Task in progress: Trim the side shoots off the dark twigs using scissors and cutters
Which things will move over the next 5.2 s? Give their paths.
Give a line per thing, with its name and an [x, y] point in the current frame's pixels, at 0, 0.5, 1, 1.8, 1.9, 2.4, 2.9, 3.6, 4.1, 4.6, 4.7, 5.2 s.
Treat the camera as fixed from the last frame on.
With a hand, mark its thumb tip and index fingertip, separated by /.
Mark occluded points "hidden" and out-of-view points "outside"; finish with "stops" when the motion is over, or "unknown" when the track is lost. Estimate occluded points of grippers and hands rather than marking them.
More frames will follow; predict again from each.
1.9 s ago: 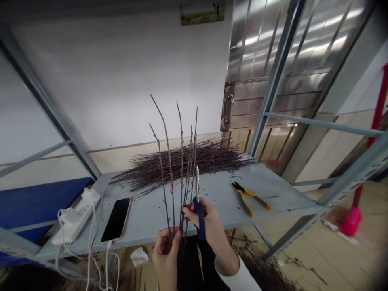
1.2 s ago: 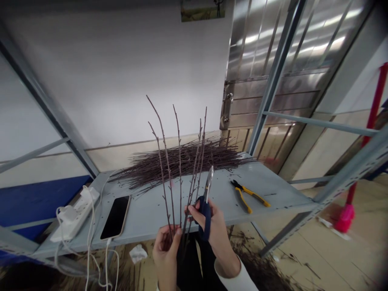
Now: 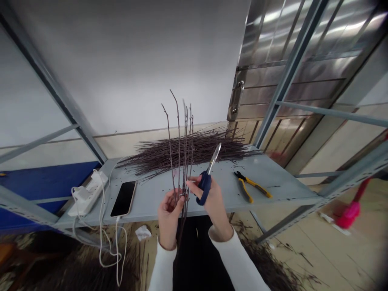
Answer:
blue-handled scissors: [208, 174] [203, 186] [209, 185] [204, 183] [207, 184] [220, 197] [213, 191] [217, 190] [225, 191] [222, 187] stops
bunch of trimmed dark twigs: [182, 171] [181, 169] [181, 175] [182, 181] [181, 182] [181, 179] [183, 179] [181, 180] [175, 175] [167, 175] stops
left hand: [183, 197]/[179, 191] [182, 200]/[178, 196] [182, 201]/[176, 196] [184, 201]/[178, 196] [183, 200]/[176, 196] [183, 202]/[177, 197] [186, 204]/[179, 199] [183, 202]/[177, 198] [177, 203]/[173, 198] [171, 205]/[165, 198] [170, 206]/[164, 199] [171, 207]/[166, 201]
right hand: [187, 184]/[197, 181] [185, 193]/[195, 193] [189, 192]/[199, 194] [195, 189]/[199, 194] [199, 190]/[201, 192] [215, 203]/[218, 191] [214, 198]/[216, 189] [215, 193]/[221, 191] [227, 194]/[229, 195] [216, 199]/[211, 197] [206, 222]/[199, 221] [209, 247]/[201, 235]

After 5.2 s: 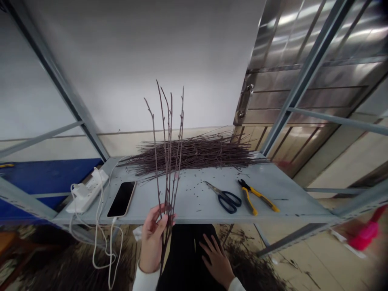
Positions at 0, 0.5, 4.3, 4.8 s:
bunch of trimmed dark twigs: [168, 179] [170, 190] hidden hidden
left hand: [167, 214]/[163, 207] [163, 230]/[159, 221] unknown
right hand: [206, 256]/[199, 243] [217, 249]/[211, 236] [173, 146]/[174, 149] [180, 153]/[179, 151]

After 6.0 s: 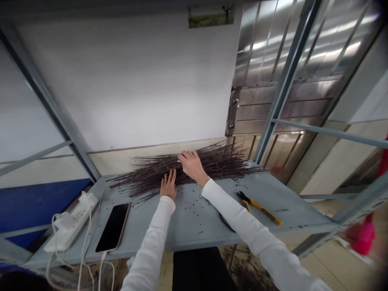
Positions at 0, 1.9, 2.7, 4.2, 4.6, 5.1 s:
bunch of twigs with curly side shoots: hidden [157, 182] [159, 144] hidden [202, 244] [211, 245]
left hand: [173, 185]/[175, 170] [138, 176]/[136, 173] [151, 177]/[153, 170] [163, 176]/[164, 172] [200, 215]/[210, 257] [210, 228]/[219, 240]
right hand: [180, 159]/[178, 160] [150, 180]/[152, 176] [165, 140]/[162, 142] unknown

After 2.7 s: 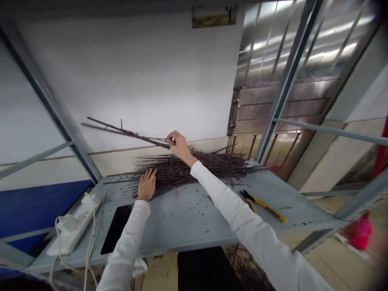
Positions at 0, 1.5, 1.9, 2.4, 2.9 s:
bunch of twigs with curly side shoots: [164, 144] hidden [218, 242] [228, 244] [213, 216]
left hand: [154, 178]/[156, 171] [167, 176]/[168, 173] [210, 214]/[222, 256] [224, 226]/[234, 239] [225, 212]/[211, 192]

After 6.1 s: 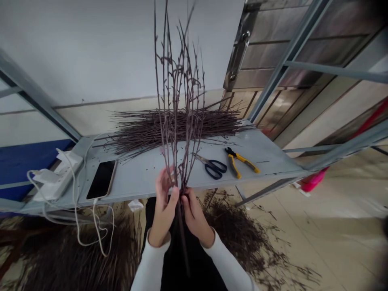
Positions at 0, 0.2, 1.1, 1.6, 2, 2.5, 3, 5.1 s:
bunch of twigs with curly side shoots: [179, 141] [182, 153] [185, 145] [179, 141] [182, 171] [173, 157] [168, 156] [159, 145]
left hand: [174, 185]/[166, 169] [177, 207]/[171, 194] [171, 214]/[173, 210] [172, 209]/[174, 205] [173, 212]/[175, 214] [172, 217]/[173, 227] [168, 221]/[170, 231] [162, 208]/[165, 210]
right hand: [183, 197]/[177, 197] [180, 198]/[176, 197] [184, 214]/[182, 201] [187, 211]/[185, 196] [196, 207]/[190, 197] [197, 196]/[193, 191] [194, 200]/[190, 197] unknown

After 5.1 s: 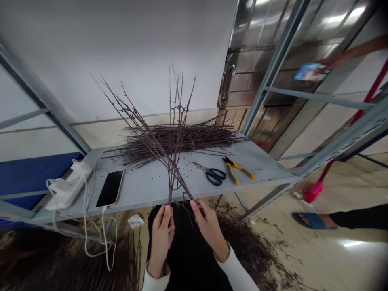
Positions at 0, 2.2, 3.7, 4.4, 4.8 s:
bunch of twigs with curly side shoots: [168, 154] [161, 156] [180, 139] [181, 133] [190, 130]
left hand: [171, 207]/[173, 213] [170, 216]/[174, 222] [189, 182]/[191, 186] [186, 188]/[187, 189] [186, 189]/[188, 192]

